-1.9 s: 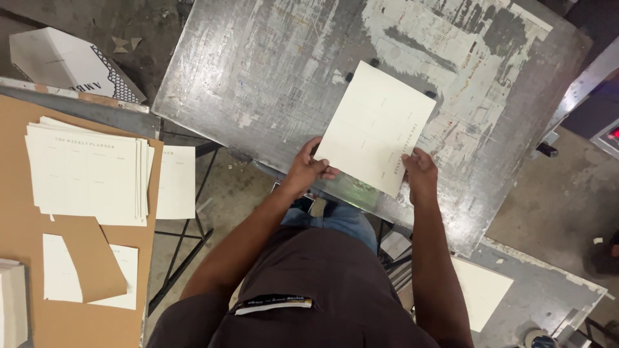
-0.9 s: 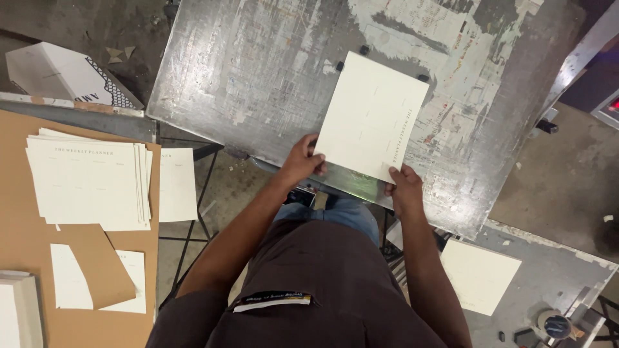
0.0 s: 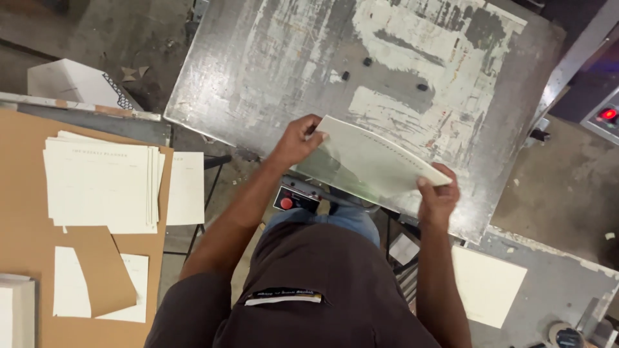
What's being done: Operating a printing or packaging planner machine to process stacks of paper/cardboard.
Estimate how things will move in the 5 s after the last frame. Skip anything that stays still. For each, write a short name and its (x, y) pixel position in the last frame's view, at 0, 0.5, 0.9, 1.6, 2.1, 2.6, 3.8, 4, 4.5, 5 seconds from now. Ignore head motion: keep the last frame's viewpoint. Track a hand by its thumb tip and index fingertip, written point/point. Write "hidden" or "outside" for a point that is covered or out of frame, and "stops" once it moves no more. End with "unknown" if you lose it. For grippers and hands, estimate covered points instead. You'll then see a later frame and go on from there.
white weekly planner sheets: (372, 161) (381, 160) (378, 160) (368, 160) (389, 142) (376, 124) (369, 125) (370, 124) (370, 124) (376, 125)
left hand: (326, 135)/(326, 129) (324, 143)/(329, 135) (322, 146)/(326, 140) (321, 137)/(325, 128) (333, 137)/(327, 133) (328, 147)/(331, 142) (321, 154)/(320, 136) (320, 161)/(320, 133) (320, 160)/(319, 135) (311, 188)/(311, 179)
right hand: (419, 179)/(434, 167) (409, 175)/(424, 160) (405, 178)/(417, 160) (420, 179)/(420, 170) (408, 183)/(407, 175) (394, 165)/(392, 160) (397, 140)/(406, 134) (398, 138)/(407, 133) (394, 140)/(405, 135) (393, 141)/(419, 131)

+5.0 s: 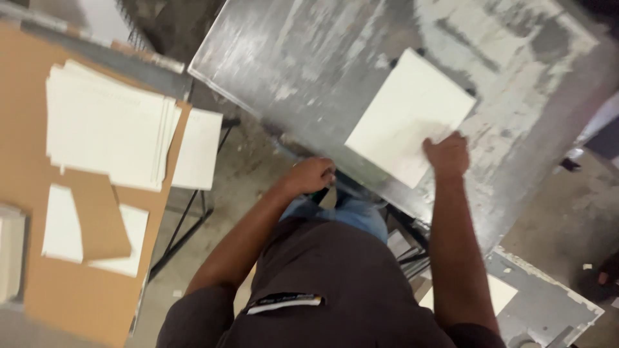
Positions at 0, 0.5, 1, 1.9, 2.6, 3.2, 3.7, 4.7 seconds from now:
white weekly planner sheets: (411, 118) (417, 117) (417, 113) hidden hidden (435, 104) (414, 118) (416, 118)
left hand: (330, 172)/(331, 163) (317, 210)/(321, 199) (308, 205)/(309, 196) (274, 179)/(277, 172) (311, 168)/(314, 161) (363, 148)/(365, 127) (356, 135)/(347, 123) (359, 133)/(348, 131)
right hand: (426, 139)/(456, 134) (430, 138)/(445, 121) (430, 117)/(462, 96) (407, 220)/(411, 213) (418, 199)/(422, 189) (455, 177)/(458, 168) (433, 171)/(424, 174) (436, 165)/(428, 167)

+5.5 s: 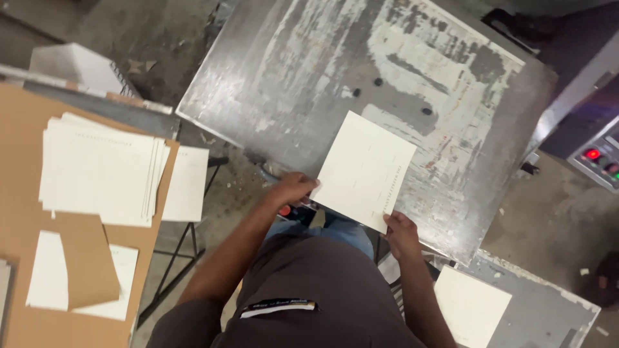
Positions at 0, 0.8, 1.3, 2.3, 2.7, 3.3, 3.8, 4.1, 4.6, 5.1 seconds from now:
white weekly planner sheets: (364, 171) (242, 153) (156, 174) (123, 177) (94, 193) stops
white weekly planner sheets: (472, 306) (472, 306) (472, 306) (472, 306) (472, 306) (488, 308) (492, 305) (488, 305) (483, 308) (482, 323)
left hand: (317, 182)/(312, 187) (220, 197)/(222, 189) (166, 220)/(165, 212) (144, 215)/(116, 229) (217, 219)/(213, 213) (258, 224)/(259, 216) (256, 232)/(256, 224) (256, 232)/(255, 224) (258, 231)/(257, 224) (271, 230)/(269, 228)
right hand: (386, 215)/(383, 213) (360, 223)/(359, 217) (365, 227)/(366, 222) (360, 241)/(361, 236) (387, 258)/(389, 257) (433, 292)/(460, 292) (449, 300)/(458, 294) (446, 300)/(456, 296) (444, 302)/(453, 299) (500, 340)/(501, 341)

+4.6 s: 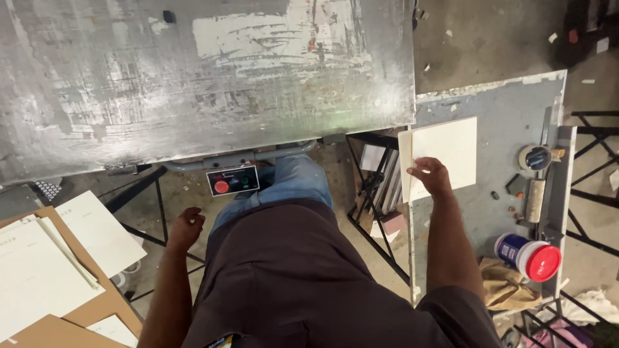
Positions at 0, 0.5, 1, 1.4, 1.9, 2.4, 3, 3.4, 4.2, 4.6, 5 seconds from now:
white weekly planner sheets: (441, 157) (443, 172) (245, 89) (227, 131) (231, 107) (230, 116) (243, 113) (229, 115) (255, 95) (231, 83) (222, 81)
left hand: (202, 215)/(199, 209) (207, 210)/(206, 208) (222, 148)/(240, 152) (239, 164)/(249, 165) (219, 157)/(218, 157) (181, 102)/(179, 91) (203, 118)/(202, 105) (197, 121)/(196, 109) (163, 103)/(142, 80) (215, 130)/(219, 126) (212, 132)/(215, 123)
right hand: (408, 170)/(417, 161) (469, 175)/(470, 176) (302, 147)/(299, 146) (283, 180)/(288, 171) (302, 133)/(302, 117) (305, 116)/(305, 102) (305, 111)/(310, 90) (309, 107)/(310, 86) (322, 117)/(319, 110) (300, 114)/(297, 107) (291, 111)/(288, 108)

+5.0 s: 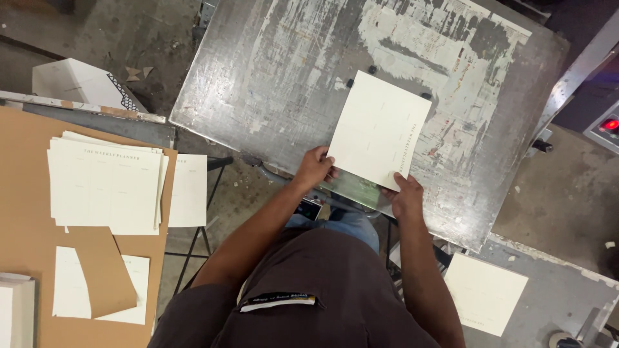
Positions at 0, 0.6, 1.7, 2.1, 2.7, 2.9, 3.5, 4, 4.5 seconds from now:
left hand: (332, 157)/(335, 152) (330, 164)/(325, 140) (309, 202)/(314, 194) (312, 237)/(316, 227) (312, 238)/(311, 226) (302, 229)/(303, 220) (286, 223)/(286, 216) (290, 226)/(291, 222) (304, 215)/(302, 214)
right hand: (397, 174)/(394, 170) (403, 158)/(409, 147) (399, 158)/(421, 152) (405, 158)/(414, 136) (388, 156)/(408, 136) (397, 143)/(420, 123) (414, 171)/(421, 161) unknown

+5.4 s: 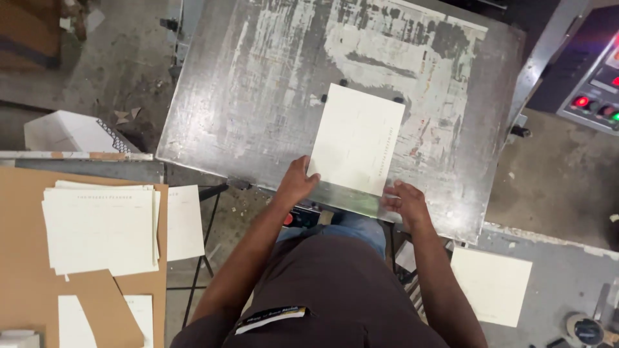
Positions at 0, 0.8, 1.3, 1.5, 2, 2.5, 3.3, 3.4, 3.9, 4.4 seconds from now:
white weekly planner sheets: (356, 139) (345, 158) (351, 151) (353, 149) (349, 139) (346, 150) (249, 141) (198, 147) (117, 225) (105, 229)
left hand: (317, 174)/(310, 159) (329, 185)/(329, 183) (325, 178)/(324, 167) (325, 177)/(324, 167) (313, 171)/(310, 165) (303, 172)/(294, 165) (232, 191)/(229, 183) (200, 203)/(192, 199) (146, 258)/(140, 257) (139, 260)/(131, 260)

